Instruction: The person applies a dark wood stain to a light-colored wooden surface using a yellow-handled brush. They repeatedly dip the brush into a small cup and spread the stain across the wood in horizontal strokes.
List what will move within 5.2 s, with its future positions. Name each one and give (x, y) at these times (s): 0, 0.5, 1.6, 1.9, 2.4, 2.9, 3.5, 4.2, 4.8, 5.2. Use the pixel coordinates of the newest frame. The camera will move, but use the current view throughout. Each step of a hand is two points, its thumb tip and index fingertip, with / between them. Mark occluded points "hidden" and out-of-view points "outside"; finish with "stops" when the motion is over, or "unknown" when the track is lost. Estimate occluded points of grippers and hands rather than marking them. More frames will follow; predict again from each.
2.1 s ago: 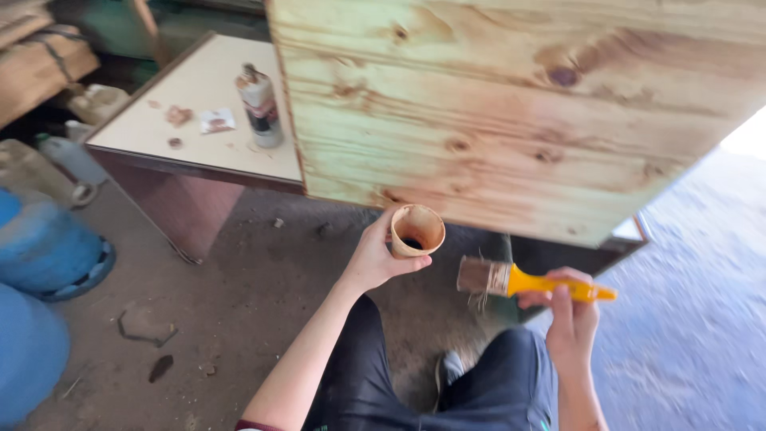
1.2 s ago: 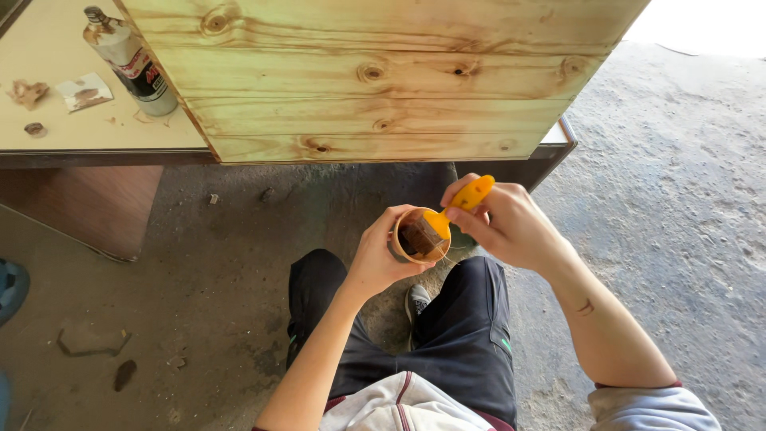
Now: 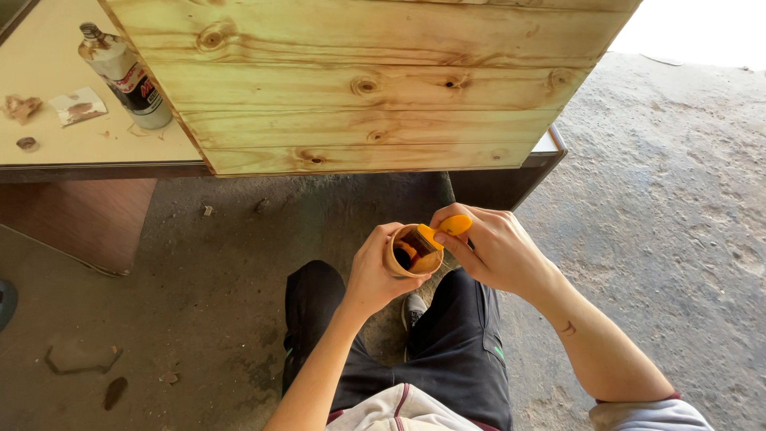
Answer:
small cup of wood stain: (414, 253) (411, 251) (409, 226) (404, 199) (408, 182) (406, 193) (402, 200) (393, 206) (399, 208) (401, 208)
yellow-handled paintbrush: (434, 236) (440, 232) (475, 198) (495, 151) (469, 135) (529, 142) (531, 148) (453, 150) (506, 151) (558, 156)
left hand: (432, 279)/(409, 228) (428, 279)/(404, 230) (434, 249)/(400, 206) (429, 226)/(393, 181) (434, 208)/(399, 166) (430, 220)/(399, 178) (427, 227)/(397, 185) (418, 231)/(388, 192) (423, 234)/(393, 193) (425, 236)/(397, 195)
right hand: (437, 235)/(433, 225) (438, 238)/(439, 225) (474, 197)/(466, 192) (503, 143)/(493, 138) (472, 134)/(469, 127) (533, 144)/(535, 134) (528, 152)/(528, 142) (452, 154)/(446, 151) (504, 154)/(502, 148) (558, 157)/(556, 151)

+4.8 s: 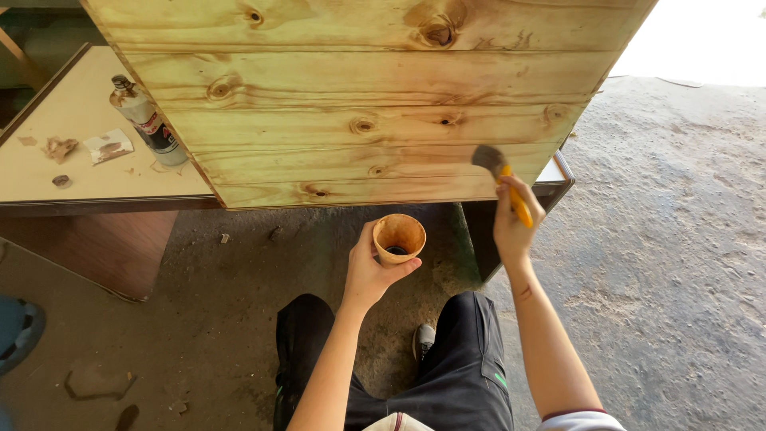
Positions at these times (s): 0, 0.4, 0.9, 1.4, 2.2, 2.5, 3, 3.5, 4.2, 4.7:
small cup of wood stain: (399, 239) (400, 240) (399, 241) (398, 243) (394, 246) (393, 247) (394, 247) (385, 250) stops
yellow-handled paintbrush: (506, 182) (560, 186) (513, 180) (437, 180) (502, 177) (549, 179) (555, 189) (469, 195) (424, 193) (514, 191)
left hand: (422, 265)/(393, 224) (424, 267)/(397, 226) (422, 267)/(394, 226) (422, 270)/(394, 230) (417, 271)/(390, 231) (416, 272)/(389, 232) (416, 274)/(389, 233) (407, 274)/(380, 234) stops
right hand: (505, 185)/(502, 179) (560, 186)/(557, 181) (507, 181)/(504, 174) (431, 184)/(424, 178) (502, 182)/(497, 174) (547, 182)/(545, 175) (551, 193)/(548, 185) (464, 199)/(460, 193) (423, 198)/(416, 193) (514, 196)/(512, 188)

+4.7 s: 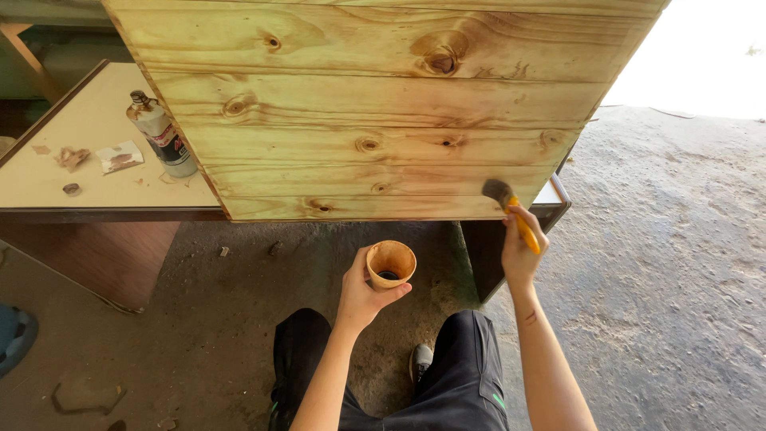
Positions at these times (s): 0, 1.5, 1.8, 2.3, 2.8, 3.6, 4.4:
small cup of wood stain: (390, 265) (391, 266) (406, 267) (420, 275) (419, 273) (392, 264) (385, 266)
yellow-handled paintbrush: (513, 211) (453, 206) (469, 216) (433, 260) (435, 259) (454, 241) (442, 210)
left hand: (412, 290)/(386, 251) (411, 292)/(387, 250) (423, 295)/(400, 250) (440, 301)/(420, 253) (440, 300)/(418, 254) (413, 289)/(387, 251) (408, 290)/(381, 253)
right hand: (513, 215)/(512, 207) (453, 208)/(455, 197) (469, 216)/(468, 207) (425, 271)/(430, 265) (429, 265)/(427, 257) (452, 243)/(451, 233) (444, 214)/(446, 210)

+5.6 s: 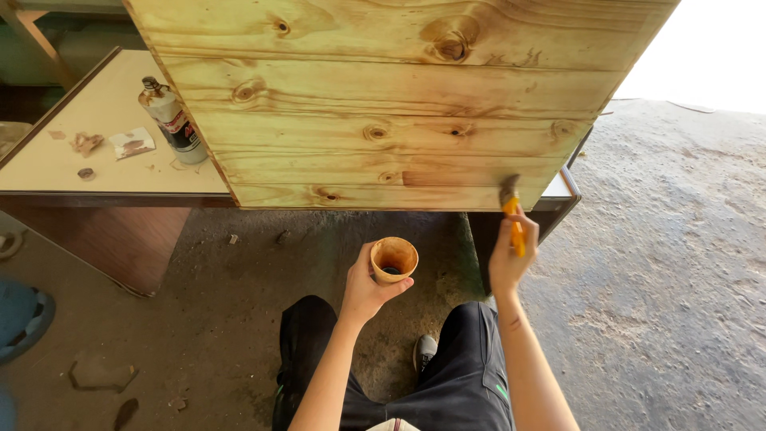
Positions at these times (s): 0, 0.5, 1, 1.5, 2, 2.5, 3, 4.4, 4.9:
small cup of wood stain: (393, 260) (377, 259) (371, 261) (373, 263) (378, 263) (377, 265) (367, 267) (413, 266) (427, 252)
yellow-handled paintbrush: (512, 211) (433, 206) (405, 209) (470, 205) (540, 213) (481, 213) (412, 211) (566, 201) (501, 191)
left hand: (413, 285)/(389, 247) (400, 281)/(372, 245) (395, 282)/(368, 248) (396, 286)/(369, 249) (400, 287)/(374, 249) (398, 287)/(372, 250) (389, 286)/(363, 253) (431, 294)/(409, 251) (446, 282)/(422, 237)
right hand: (508, 220)/(510, 218) (434, 214)/(428, 210) (408, 220)/(400, 218) (470, 217)/(466, 213) (540, 222)/(537, 218) (478, 222)/(473, 217) (411, 221)/(404, 217) (562, 210)/(561, 204) (499, 202)/(495, 198)

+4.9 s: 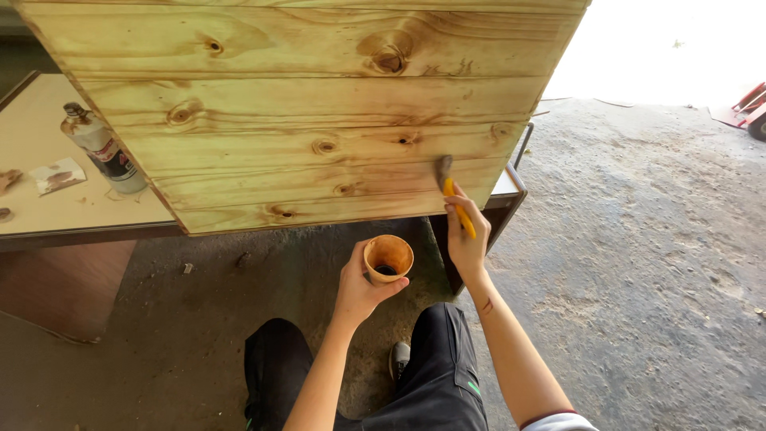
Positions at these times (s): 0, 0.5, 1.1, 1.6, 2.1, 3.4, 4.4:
small cup of wood stain: (388, 259) (399, 248) (404, 251) (416, 259) (415, 263) (397, 252) (395, 250)
yellow-handled paintbrush: (451, 193) (484, 191) (533, 195) (454, 231) (423, 245) (463, 224) (537, 167)
left hand: (409, 286)/(382, 244) (419, 274)/(393, 234) (424, 277)/(400, 235) (438, 284)/(414, 239) (437, 288)/(413, 244) (420, 275)/(393, 238) (416, 273)/(390, 235)
right hand: (451, 203)/(446, 200) (482, 200)/(480, 195) (539, 201)/(543, 196) (458, 224)/(453, 220) (415, 246)/(421, 245) (474, 222)/(469, 215) (550, 173)/(554, 168)

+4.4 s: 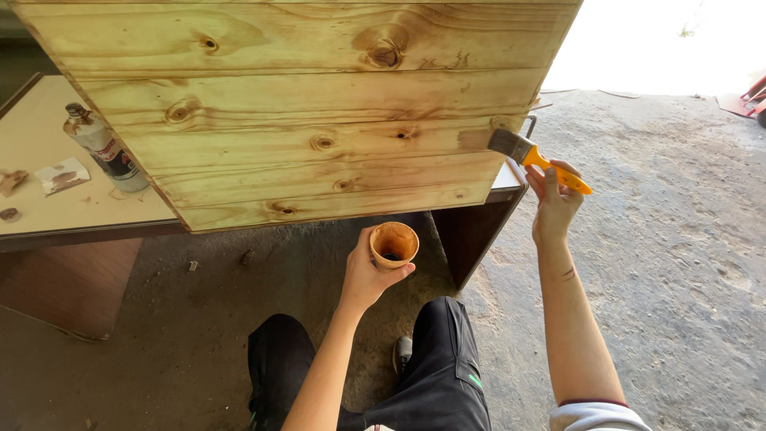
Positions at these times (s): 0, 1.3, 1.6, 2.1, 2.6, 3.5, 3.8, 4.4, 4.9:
small cup of wood stain: (393, 245) (392, 255) (394, 256) (394, 257) stops
yellow-handled paintbrush: (536, 160) (557, 147) (557, 158) (483, 162) (553, 159) (485, 174) (531, 171) (585, 122) (553, 134)
left hand: (415, 269)/(388, 231) (412, 279)/(387, 240) stops
right hand: (550, 166)/(553, 162) (573, 153)/(575, 148) (573, 166)/(575, 161) (497, 167)/(497, 159) (568, 163)/(570, 158) (498, 179)/(498, 172) (543, 176)/(545, 170) (604, 133)/(609, 137) (568, 142)/(572, 149)

